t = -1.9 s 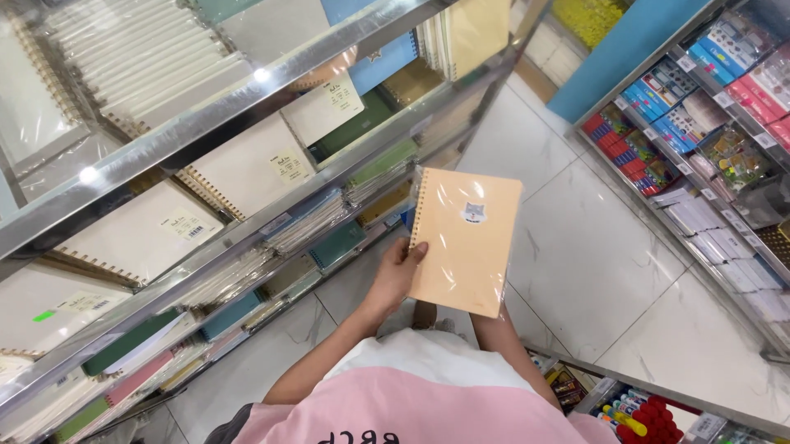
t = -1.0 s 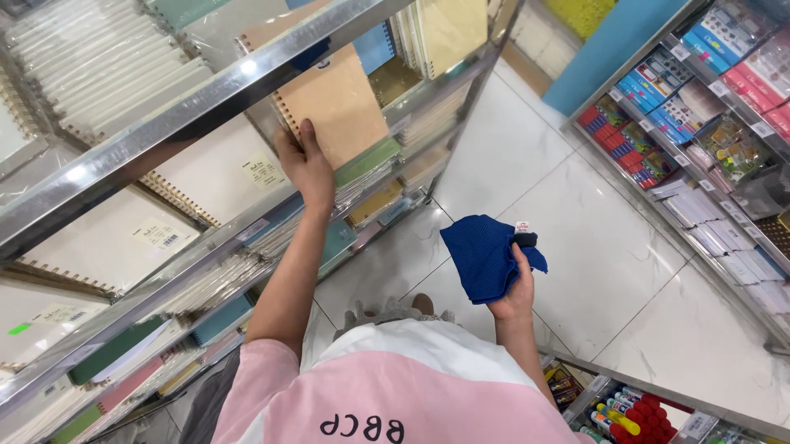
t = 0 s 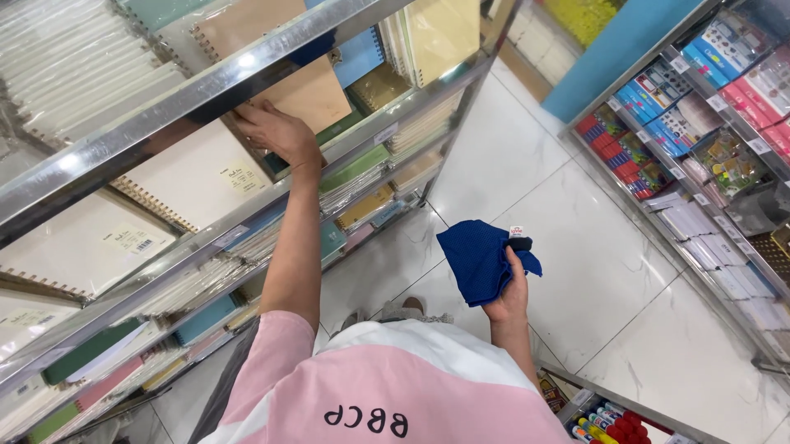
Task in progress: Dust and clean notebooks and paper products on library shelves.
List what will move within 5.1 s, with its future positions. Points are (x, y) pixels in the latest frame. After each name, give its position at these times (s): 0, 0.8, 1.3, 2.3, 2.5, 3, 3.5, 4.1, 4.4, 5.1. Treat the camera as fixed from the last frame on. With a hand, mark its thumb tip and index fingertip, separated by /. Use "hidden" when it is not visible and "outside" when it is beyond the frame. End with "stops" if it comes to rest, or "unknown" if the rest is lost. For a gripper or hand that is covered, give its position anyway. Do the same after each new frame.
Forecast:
peach spiral notebook: (290, 89) (278, 113) stops
blue cleaning cloth: (481, 259) (466, 259) (486, 271) (508, 249) (440, 248) (430, 256) (484, 294) (504, 295) (463, 305) (512, 279)
pale yellow spiral notebook: (444, 33) (444, 33) (445, 25) (431, 178) (455, 215) (439, 236) (437, 237) (456, 258) (431, 222) (354, 47)
left hand: (268, 102)/(235, 100) (358, 110)/(342, 84) (436, 43)/(396, 26) (406, 179)/(410, 165) (419, 231)/(423, 213) (411, 246)/(419, 230) (402, 240)/(409, 227) (422, 262)/(424, 263) (400, 228)/(404, 219) (341, 87)/(329, 80)
right hand: (510, 248)/(490, 237) (494, 245)/(475, 237) (515, 261)/(496, 251) (487, 253)/(485, 236) (424, 257)/(445, 220) (419, 273)/(430, 233) (500, 279)/(481, 264) (478, 274)/(466, 252) (488, 275)/(466, 262) (536, 268)/(519, 253)

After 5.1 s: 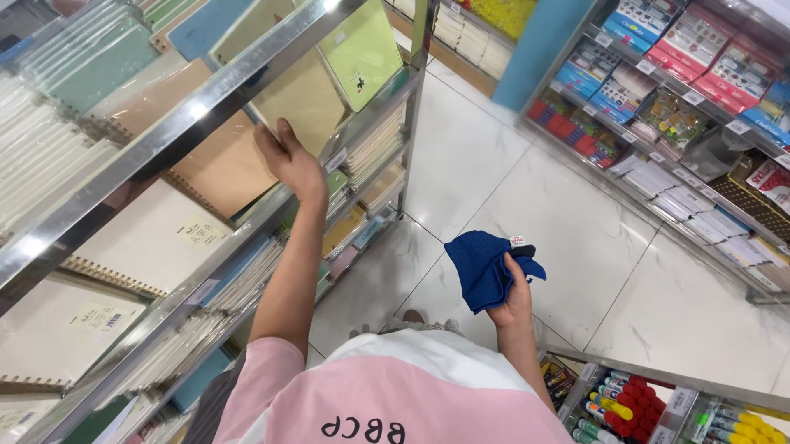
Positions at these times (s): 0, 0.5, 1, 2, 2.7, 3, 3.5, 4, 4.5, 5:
blue cleaning cloth: (488, 269) (494, 252) (481, 247) (515, 264) (560, 222) (591, 198) (629, 215) (750, 227) outside outside
left hand: (282, 123)/(270, 119) (276, 112)/(250, 107) (271, 118)/(247, 91) (283, 109)/(244, 91) (489, 160)/(485, 141) (512, 145)/(508, 140) (595, 153)/(594, 148) (665, 174)/(660, 170) (750, 170)/(742, 162) outside
right hand: (507, 254)/(490, 243) (513, 237)/(496, 229) (500, 231)/(484, 225) (539, 252)/(522, 247) (587, 214)/(570, 210) (620, 192)/(605, 187) (660, 216)/(645, 211) (786, 230)/(767, 225) outside outside

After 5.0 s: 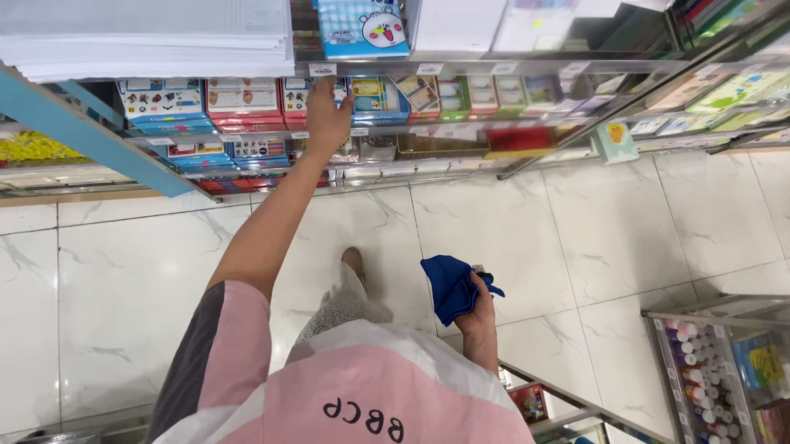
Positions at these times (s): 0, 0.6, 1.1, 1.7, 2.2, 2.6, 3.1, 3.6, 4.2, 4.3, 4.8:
blue cleaning cloth: (453, 287) (453, 206) (430, 176) (429, 145) (449, 152) (463, 156) (453, 148) (459, 158) (438, 124) (435, 126) (455, 151)
blue test paper packs with cartoon bear: (363, 25) (363, 25) (365, 20) (362, 56) (350, 18) (359, 27) (358, 27) (354, 24) (350, 46) (351, 42) (355, 30)
left hand: (351, 99)/(336, 83) (344, 35)/(327, 31) (344, 13)/(339, 8) (334, 72)/(325, 53) (322, 6)/outside (327, 12)/outside (345, 9)/(299, 1) outside (337, 37)/(323, 22) (337, 28)/(321, 10) outside
right hand: (472, 274)/(458, 267) (473, 189)/(460, 186) (445, 157)/(432, 157) (442, 124)/(424, 125) (463, 129)/(447, 132) (477, 135)/(462, 137) (467, 127)/(452, 132) (471, 136)/(455, 140) (449, 101)/(433, 105) (447, 103)/(432, 107) (467, 129)/(452, 132)

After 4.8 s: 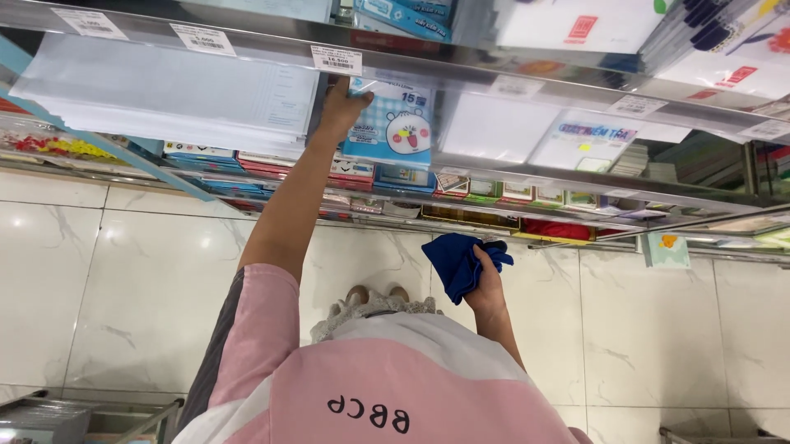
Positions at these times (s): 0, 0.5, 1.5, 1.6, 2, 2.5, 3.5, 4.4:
blue cleaning cloth: (460, 264) (452, 256) (438, 244) (436, 242) (443, 235) (493, 191) (479, 256) (513, 299)
blue test paper packs with cartoon bear: (390, 113) (377, 117) (383, 233) (378, 235) (383, 231) (368, 229) (421, 205) (472, 238)
left hand: (371, 96)/(359, 74) (355, 98)/(343, 73) (358, 245)/(356, 231) (352, 245)/(347, 231) (348, 240)/(343, 224) (337, 238)/(332, 222) (383, 193)/(381, 185) (378, 100)/(357, 75)
right hand: (477, 247)/(463, 242) (469, 239)/(455, 235) (438, 219)/(415, 217) (442, 216)/(418, 213) (417, 239)/(411, 233) (465, 200)/(468, 186) (439, 258)/(438, 242) (480, 288)/(480, 274)

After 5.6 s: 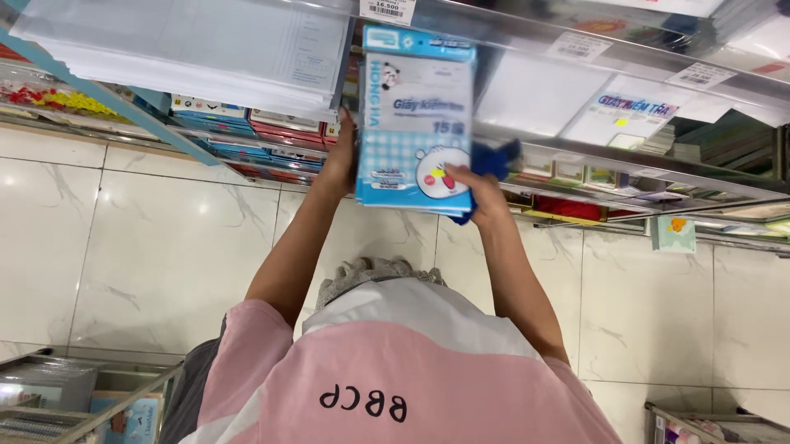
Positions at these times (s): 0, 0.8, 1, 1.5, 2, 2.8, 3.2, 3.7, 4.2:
blue cleaning cloth: (491, 164) (460, 191) (466, 200) (514, 258) (527, 265) (467, 156) (465, 158) (473, 165) (480, 131)
blue test paper packs with cartoon bear: (415, 121) (402, 149) (408, 160) (473, 208) (486, 212) (410, 126) (409, 124) (416, 120) (409, 96)
left hand: (358, 116)/(381, 124) (378, 168)/(365, 151) (383, 181)/(373, 159) (404, 110)/(378, 89) (402, 69)/(394, 63) (384, 172)/(364, 143) (377, 161)/(349, 144) (387, 160)/(357, 128) (389, 123)/(363, 108)
right hand: (451, 170)/(449, 164) (448, 185)/(431, 181) (441, 210)/(433, 199) (483, 265)/(477, 249) (498, 269)/(490, 253) (440, 170)/(432, 166) (439, 165)/(429, 162) (437, 172)/(433, 167) (455, 125)/(444, 126)

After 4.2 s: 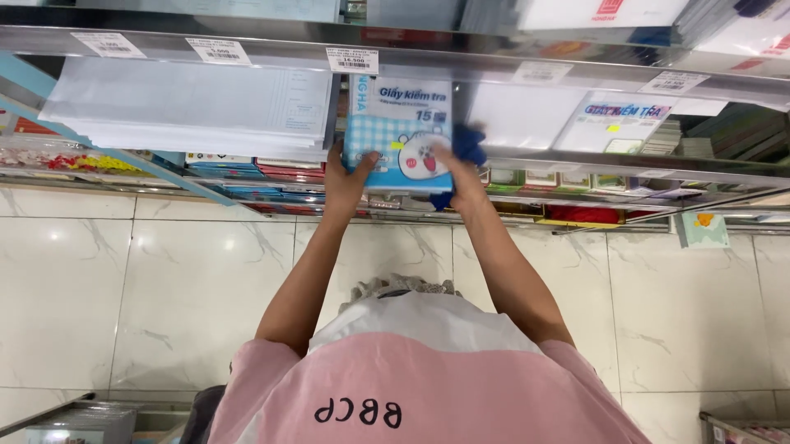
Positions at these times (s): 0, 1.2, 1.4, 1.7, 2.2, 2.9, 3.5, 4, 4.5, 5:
blue cleaning cloth: (467, 148) (425, 92) (378, 83) (359, 114) (449, 220) (539, 336) (626, 394) (614, 388) (641, 367) (657, 317)
blue test paper packs with cartoon bear: (399, 121) (389, 117) (394, 120) (416, 104) (395, 110) (396, 122) stops
left hand: (376, 151)/(352, 140) (391, 153)/(397, 151) (390, 152)/(395, 151) (392, 155)/(393, 144) (388, 151)/(393, 150) (430, 273)/(431, 279) (538, 307)/(535, 311) (537, 293)/(534, 297) (530, 232)/(529, 236) (590, 208)/(588, 212)
right hand: (441, 145)/(432, 147) (433, 113)/(427, 95) (392, 91)/(401, 66) (377, 142)/(356, 103) (457, 233)/(453, 211) (557, 337)/(546, 326) (646, 396)/(631, 382) (632, 390)/(617, 376) (659, 365)/(643, 356) (677, 315)/(659, 305)

